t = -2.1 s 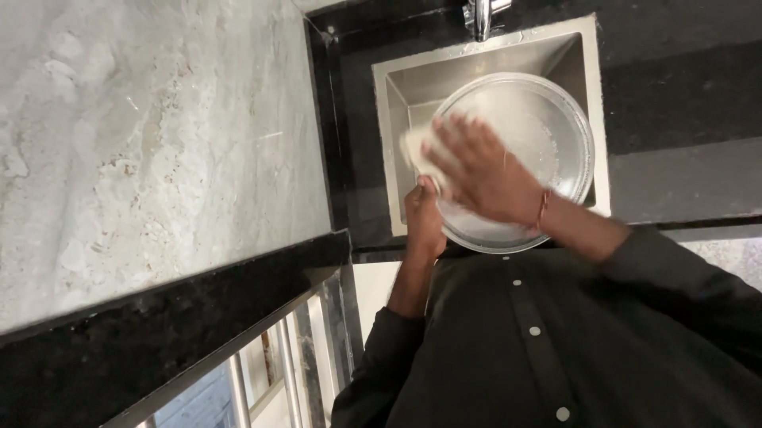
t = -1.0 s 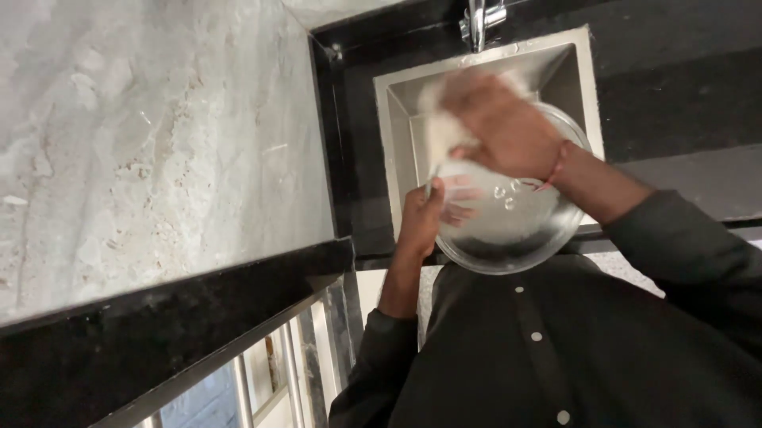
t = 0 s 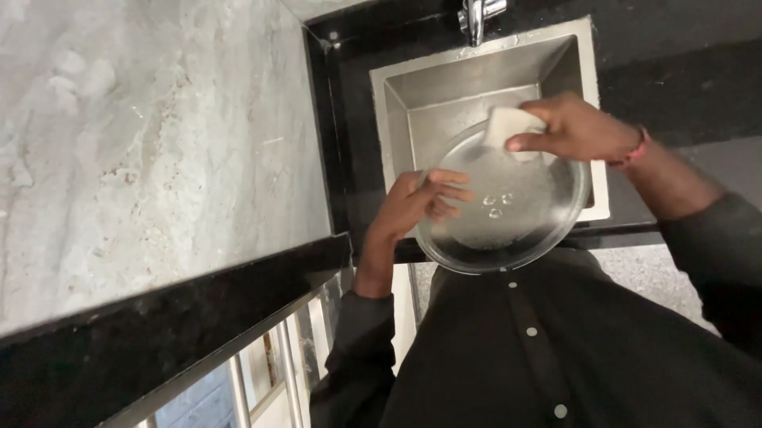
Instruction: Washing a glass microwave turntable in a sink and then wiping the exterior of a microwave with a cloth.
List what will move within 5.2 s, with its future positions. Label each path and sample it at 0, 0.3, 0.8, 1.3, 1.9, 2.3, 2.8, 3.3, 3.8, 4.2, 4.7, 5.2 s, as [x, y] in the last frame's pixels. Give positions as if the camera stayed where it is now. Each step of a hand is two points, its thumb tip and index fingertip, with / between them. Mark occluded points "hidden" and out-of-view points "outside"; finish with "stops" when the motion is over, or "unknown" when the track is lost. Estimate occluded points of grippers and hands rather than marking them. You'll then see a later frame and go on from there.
round glass microwave turntable: [500, 196] [527, 203] [484, 190] [509, 200] [508, 132] [517, 152] [556, 128] [658, 145] outside outside outside outside
cream wiping cloth: [512, 130] [479, 158] [550, 194] [508, 133] [587, 113] [573, 90] [623, 169] [754, 150] outside outside outside outside
left hand: [440, 172]/[461, 178] [475, 169]/[493, 178] [406, 183]/[438, 183] [442, 169]/[467, 179] [417, 179]/[451, 159] [424, 139]/[456, 145] [463, 166]/[490, 157] [558, 130]/[584, 133] outside outside outside outside
right hand: [516, 142]/[515, 135] [489, 171]/[496, 152] [541, 194]/[533, 194] [510, 147]/[516, 143] [586, 112]/[573, 118] [568, 97]/[560, 99] [617, 169]/[606, 160] [751, 157]/[726, 157] outside outside outside outside

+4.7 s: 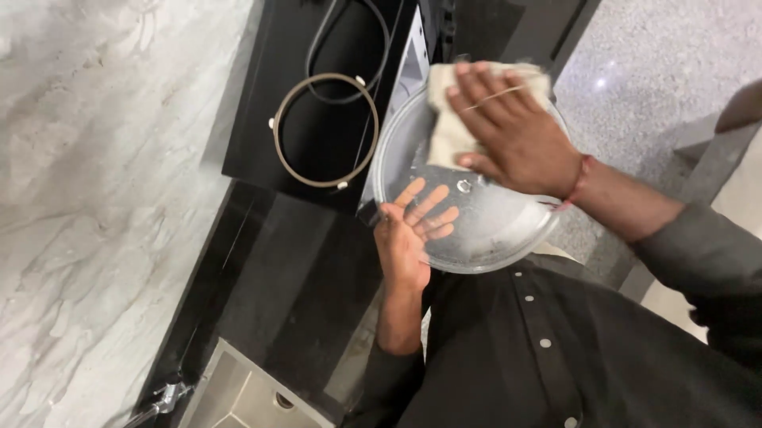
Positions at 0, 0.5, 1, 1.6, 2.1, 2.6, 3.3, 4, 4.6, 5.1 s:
round glass microwave turntable: [470, 181] [432, 87] [406, 47] [473, 6] outside outside outside outside outside outside
cream wiping cloth: [467, 113] outside outside outside outside outside outside outside outside outside
brown turntable roller ring: [325, 131] [325, 131] [325, 131] [325, 131] [325, 131] [325, 131] [325, 131] [349, 59] [393, 107] [373, 159]
left hand: [382, 204]/[419, 182] [355, 151]/[386, 126] [349, 142]/[369, 111] [359, 39]/[407, 36] [342, 96]/[355, 73] [309, 75]/[335, 56] [405, 22]/[390, 26] [403, 66]/[395, 57] [403, 83]/[406, 80] [401, 108]/[403, 124]
right hand: [460, 166]/[451, 95] [420, 25]/[418, 12] outside outside outside outside outside outside outside outside

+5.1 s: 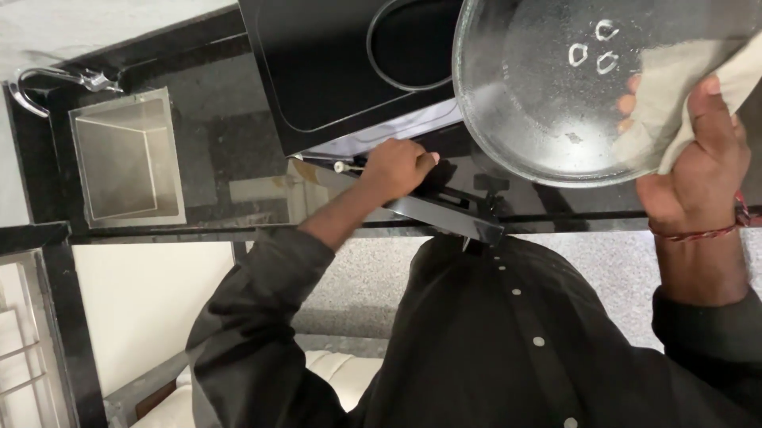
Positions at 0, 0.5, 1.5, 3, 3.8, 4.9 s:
round glass microwave turntable: [595, 65] [592, 78] [536, 160] [423, 123] [431, 132] [417, 135]
cream wiping cloth: [679, 97] [675, 109] [608, 167] [460, 115] hidden hidden
brown turntable roller ring: [375, 166] [387, 143] [410, 97] hidden hidden hidden
black microwave door: [411, 206] [411, 206] [394, 171] [397, 201] stops
left hand: [432, 155]/[422, 164] [431, 128]/[430, 135] [417, 142]/[403, 154] [304, 140]/[285, 122] [305, 139]/[283, 120] [317, 140]/[292, 122]
right hand: [710, 87]/[665, 85] [700, 101]/[654, 94] [619, 154]/[590, 154] [468, 85]/[455, 82] [447, 88]/[438, 90] [423, 141]/[442, 123]

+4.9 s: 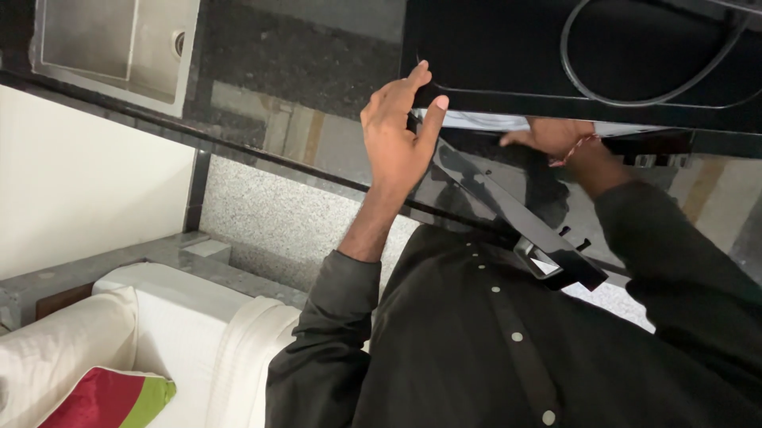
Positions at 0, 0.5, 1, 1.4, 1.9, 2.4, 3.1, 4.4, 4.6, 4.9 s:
round glass microwave turntable: [494, 122] [498, 125] [497, 123] [496, 118] [509, 120] [519, 127] [495, 124] [510, 114] [513, 112] [503, 114]
cream wiping cloth: hidden hidden hidden hidden hidden [541, 128] [511, 127] hidden hidden [533, 113]
left hand: [442, 100]/[423, 66] [453, 109]/[435, 73] [455, 113]/[434, 76] [450, 111]/[434, 78] [457, 112]/[442, 78] [489, 180]/[471, 95] [480, 159]/[457, 99] [452, 145]/[434, 107] [445, 147]/[428, 110] [444, 146]/[427, 111]
right hand: [503, 132]/[523, 120] [533, 116]/[541, 113] [524, 131]/[522, 116] [549, 142]/[538, 109] [554, 135]/[552, 118] [547, 137]/[553, 118] [552, 144]/[529, 111] [554, 123]/[551, 109] [560, 116]/[561, 113] [559, 114]/[550, 98]

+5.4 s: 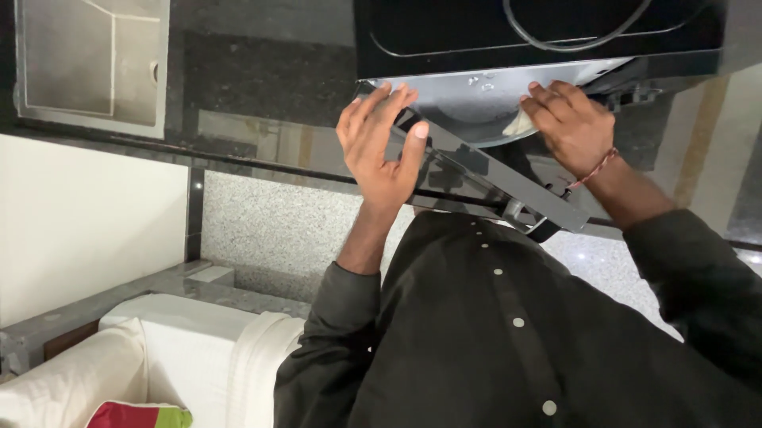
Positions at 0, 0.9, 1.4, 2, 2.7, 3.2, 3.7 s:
round glass microwave turntable: [486, 105] [533, 96] [575, 109] [582, 100] hidden hidden hidden
cream wiping cloth: [520, 121] [606, 147] [638, 163] [638, 161] hidden hidden hidden
black microwave door: [479, 163] [479, 163] [479, 163] [453, 136] [494, 118] [464, 135] [464, 135]
left hand: [425, 123]/[406, 89] [465, 117]/[439, 72] [476, 117]/[460, 87] [558, 193]/[538, 129] [559, 191]/[542, 151] [457, 187]/[435, 159] [447, 184]/[425, 160]
right hand: [542, 112]/[526, 97] [610, 128]/[606, 113] [646, 141]/[633, 144] [651, 141]/[642, 140] unknown

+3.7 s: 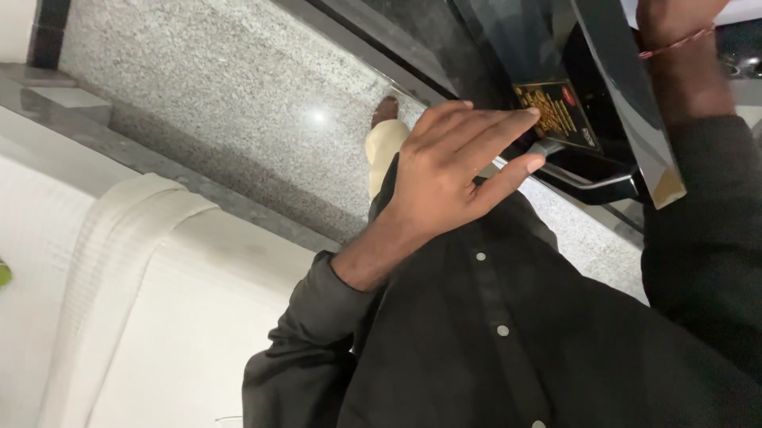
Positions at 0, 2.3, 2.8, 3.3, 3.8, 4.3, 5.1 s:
cream wiping cloth: hidden hidden hidden outside outside [617, 140] [607, 166]
black microwave door: [613, 89] [613, 89] [613, 89] [613, 89] [613, 89] [635, 51] [652, 43]

